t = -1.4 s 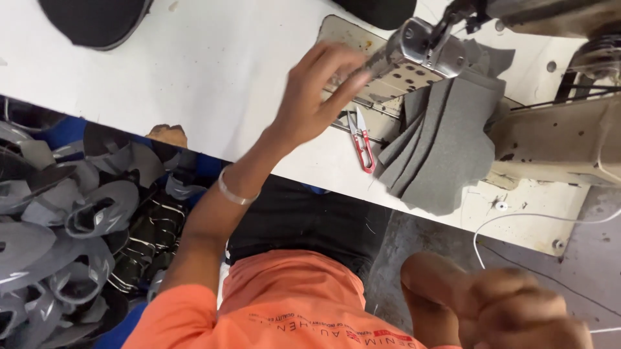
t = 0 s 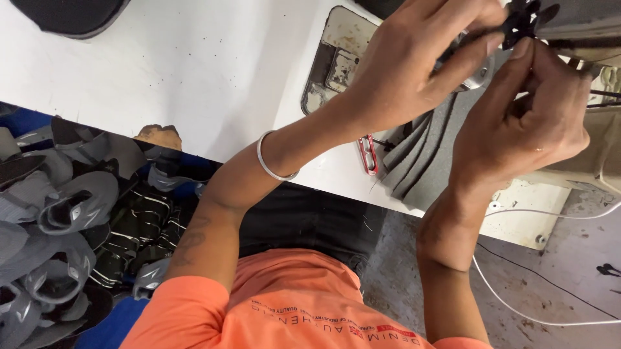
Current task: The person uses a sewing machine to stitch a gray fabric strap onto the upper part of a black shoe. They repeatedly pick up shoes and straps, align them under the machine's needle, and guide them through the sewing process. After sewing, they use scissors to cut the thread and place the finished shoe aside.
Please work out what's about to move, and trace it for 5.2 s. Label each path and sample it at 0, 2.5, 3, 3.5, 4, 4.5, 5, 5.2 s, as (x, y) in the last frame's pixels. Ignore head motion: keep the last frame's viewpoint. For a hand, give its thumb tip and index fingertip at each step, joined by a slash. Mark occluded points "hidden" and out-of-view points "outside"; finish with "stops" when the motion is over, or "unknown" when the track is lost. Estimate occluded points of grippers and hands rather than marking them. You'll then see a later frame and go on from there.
thin sewing thread: hidden hidden hidden (512, 38) (519, 35) (536, 31) (527, 36) (511, 37)
left hand: (500, 46)/(493, 32) (461, 8)/(454, 18) unknown
right hand: (531, 38)/(530, 44) (522, 35)/(497, 48) (522, 40)/(513, 37) (524, 53)/(512, 62) (524, 48)/(512, 64) (555, 52)/(540, 61) (535, 48)/(521, 59) (519, 44)/(509, 54)

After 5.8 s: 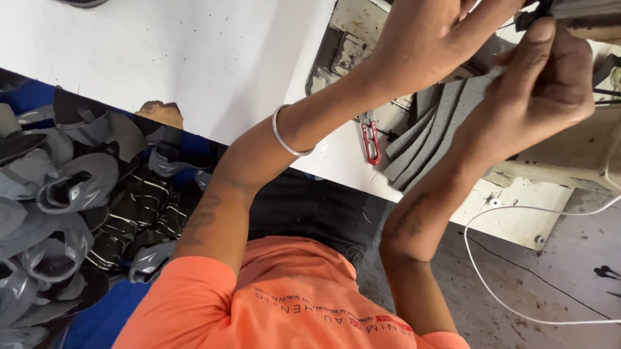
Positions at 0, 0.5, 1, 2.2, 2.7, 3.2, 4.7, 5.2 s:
red-handled thread snips: (370, 137) (370, 137) (370, 137) (370, 137) (370, 137) (370, 137) (547, 45) (549, 22)
thin sewing thread: hidden hidden hidden (437, 136) hidden hidden (353, 152) (352, 148)
left hand: outside/(486, 13) (476, 0)/(462, 19) (474, 48)/(469, 46) (502, 38)/(492, 38) unknown
right hand: (546, 26)/(522, 42) (542, 33)/(514, 38) (530, 46)/(519, 42) (430, 165)/(424, 161) (346, 230)/(335, 216) (390, 271)/(392, 271) (542, 33)/(551, 21) (533, 10)/(532, 14)

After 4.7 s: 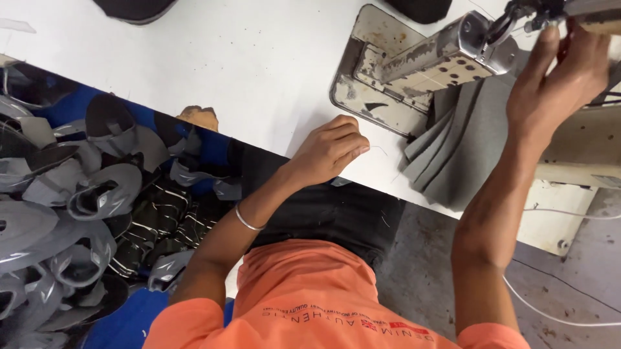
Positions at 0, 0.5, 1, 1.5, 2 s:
red-handled thread snips: (565, 44) (562, 24) hidden hidden hidden
right hand: (559, 33)/(567, 23) (546, 15)/(545, 19) (567, 29)/(568, 35) (559, 30)/(561, 32) (525, 24)/(543, 28)

